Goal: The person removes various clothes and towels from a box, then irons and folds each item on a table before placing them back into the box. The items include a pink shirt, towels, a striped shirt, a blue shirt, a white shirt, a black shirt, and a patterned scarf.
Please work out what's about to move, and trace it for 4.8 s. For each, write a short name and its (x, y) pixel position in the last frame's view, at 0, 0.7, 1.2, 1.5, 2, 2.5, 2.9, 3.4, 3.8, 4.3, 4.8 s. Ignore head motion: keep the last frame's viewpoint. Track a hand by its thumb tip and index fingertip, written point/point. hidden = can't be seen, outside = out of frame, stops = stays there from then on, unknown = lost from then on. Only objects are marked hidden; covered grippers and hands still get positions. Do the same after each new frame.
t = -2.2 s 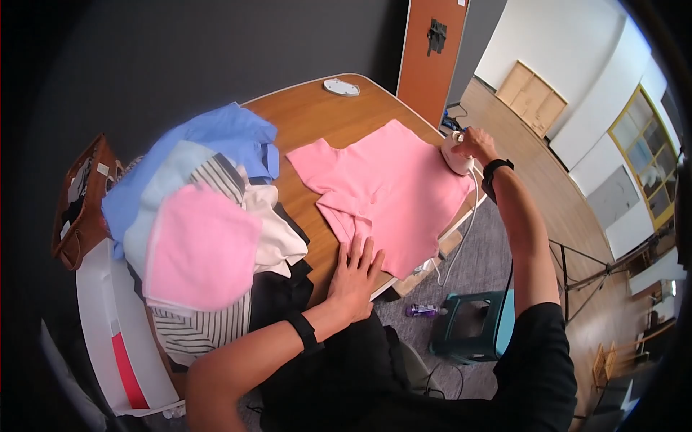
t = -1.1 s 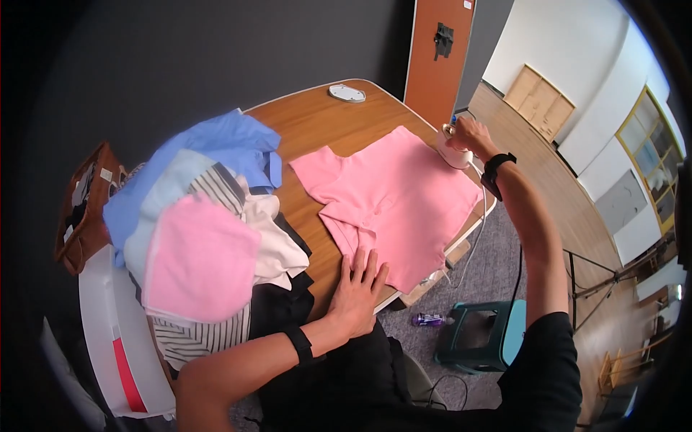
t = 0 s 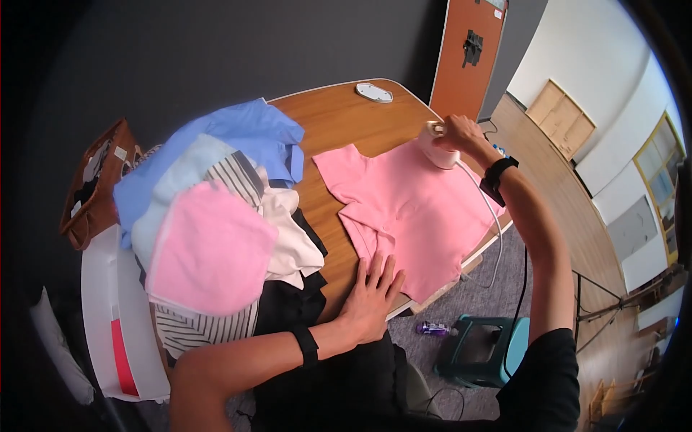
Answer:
small white handheld iron: (439, 146) (440, 134) (439, 132) (393, 170) (420, 159) (455, 168) (489, 167) (463, 210) (454, 242) (432, 274) (424, 288)
right hand: (436, 146)/(446, 132) (437, 132)/(448, 122) (435, 131)/(444, 120) (396, 171)/(404, 151) (420, 161)/(429, 147) (454, 164)/(465, 157) (485, 163)/(497, 155) (467, 213)/(479, 192) (458, 247)/(470, 222) (443, 279)/(451, 253) (443, 294)/(450, 265)

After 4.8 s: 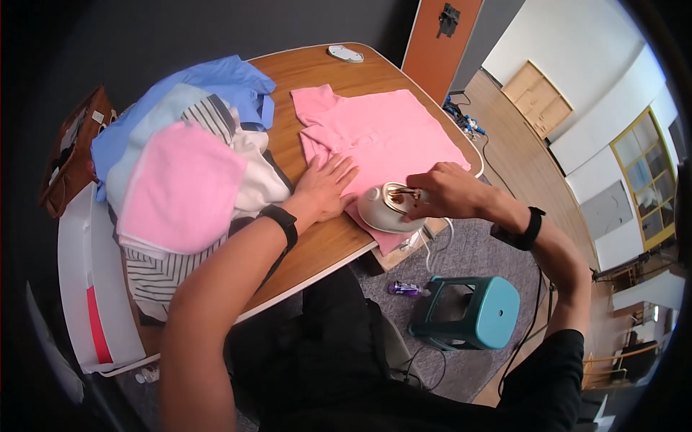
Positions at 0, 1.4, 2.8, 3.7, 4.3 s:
pink polo shirt: (381, 143) (378, 171) (372, 176) (359, 161) (355, 182)
small white handheld iron: (389, 207) (462, 135) (455, 130) stops
left hand: (352, 196)/(356, 166) (343, 243)/(344, 204) (348, 209)/(336, 170) (320, 172)/(334, 191) (337, 234)/(314, 192)
right hand: (410, 222)/(416, 195) (463, 129)/(470, 126) (452, 168)/(457, 170) (349, 206)/(341, 195) (344, 128)/(324, 115)

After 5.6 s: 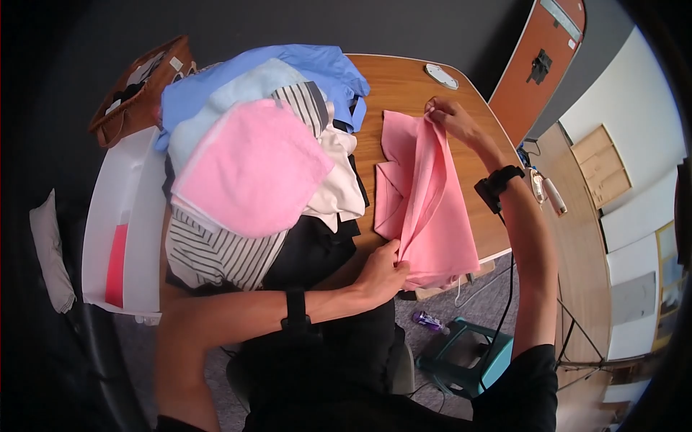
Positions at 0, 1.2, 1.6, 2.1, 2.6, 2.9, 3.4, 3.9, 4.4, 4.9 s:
pink polo shirt: (428, 205) (425, 208) (419, 209) (418, 217) (420, 216) (421, 217) (431, 222) (423, 223) (425, 234) (428, 242)
left hand: (406, 264)/(407, 250) (406, 268)/(399, 278) (394, 274)/(389, 281) (384, 287)/(378, 290) (374, 287)/(373, 294) (371, 286)/(368, 293) (376, 272)/(390, 247) (367, 306)/(404, 251) (362, 305)/(400, 263) (378, 299)/(400, 279)
right hand: (431, 113)/(426, 116) (399, 138)/(400, 137) (390, 137)/(394, 138) (400, 135)/(405, 137) (433, 142)/(438, 149) (438, 145)/(448, 155) (465, 210)/(461, 184) (452, 280)/(441, 259) (447, 304)/(440, 288) (465, 309)/(455, 300)

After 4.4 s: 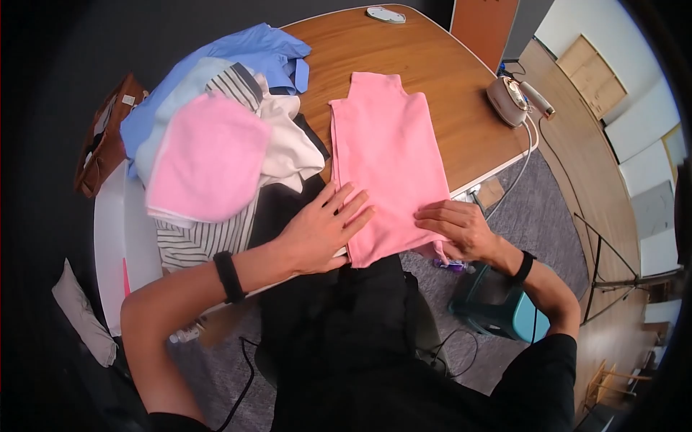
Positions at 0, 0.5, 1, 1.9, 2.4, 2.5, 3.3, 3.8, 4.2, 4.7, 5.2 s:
pink polo shirt: (389, 167) (395, 176) (399, 171) (389, 158) (397, 145) (396, 149) (392, 152) (393, 153) (391, 152) stops
left hand: (346, 259)/(371, 205) (358, 249)/(375, 222) (367, 235)/(383, 218) (357, 178)/(353, 146) (357, 168)/(342, 141) (359, 169)/(341, 145) (350, 171)/(340, 140) (348, 177)/(357, 155) (358, 127)/(354, 108) (364, 107)/(361, 92) (382, 105)/(358, 75)
right hand: (436, 239)/(421, 222) (458, 241)/(444, 233) (463, 234)/(453, 227) (426, 148)/(399, 124) (419, 83)/(416, 76) (410, 92)/(412, 79) (407, 117)/(407, 97) (409, 114)/(402, 98) (429, 116)/(432, 100) (423, 122)/(429, 106) (420, 139)/(438, 115)

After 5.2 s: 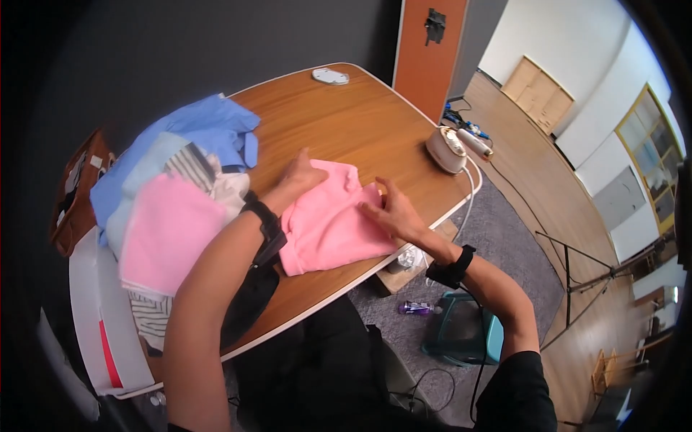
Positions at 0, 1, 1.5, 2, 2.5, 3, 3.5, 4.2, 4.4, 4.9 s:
pink polo shirt: (333, 219) (328, 210) (360, 206) (365, 225) (364, 225) (359, 224) (354, 215) (360, 219) stops
left hand: (325, 175)/(303, 146) (394, 275)/(378, 226) (361, 265)/(362, 246) (337, 306)/(353, 255) (326, 308)/(349, 267) (327, 303)/(341, 266) (347, 270)/(347, 257) (341, 272)/(341, 261) (341, 274)/(341, 262) (316, 271)/(317, 260)
right hand: (362, 205)/(378, 178) (346, 197)/(340, 176) (379, 210)/(391, 182) (330, 223)/(318, 187) (325, 228)/(309, 194) (327, 229)/(315, 193) (380, 262)/(369, 236) (404, 261)/(399, 254) (403, 265)/(400, 257) (430, 203)/(437, 181)

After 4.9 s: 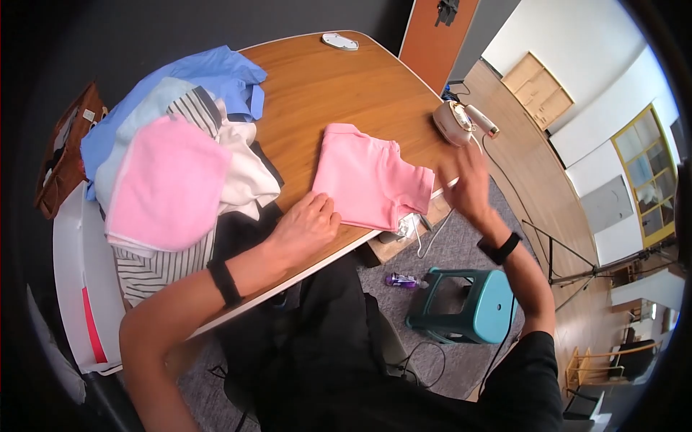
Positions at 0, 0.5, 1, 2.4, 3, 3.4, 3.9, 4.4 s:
small white handheld iron: (455, 122) (453, 125) (411, 156) (448, 169) (411, 140) (419, 149) (439, 138) (395, 156)
left hand: (321, 228)/(323, 216) (367, 264)/(395, 228) (358, 255)/(386, 214) (373, 231)/(374, 215) (369, 233)/(375, 211) (369, 230)/(382, 210) (358, 210)/(365, 198) (361, 237)/(374, 215)
right hand: (440, 168)/(449, 147) (465, 119)/(469, 107) (438, 158)/(434, 130) (456, 186)/(457, 142) (413, 150)/(416, 112) (424, 162)/(421, 123) (440, 149)/(443, 114) (401, 171)/(396, 126)

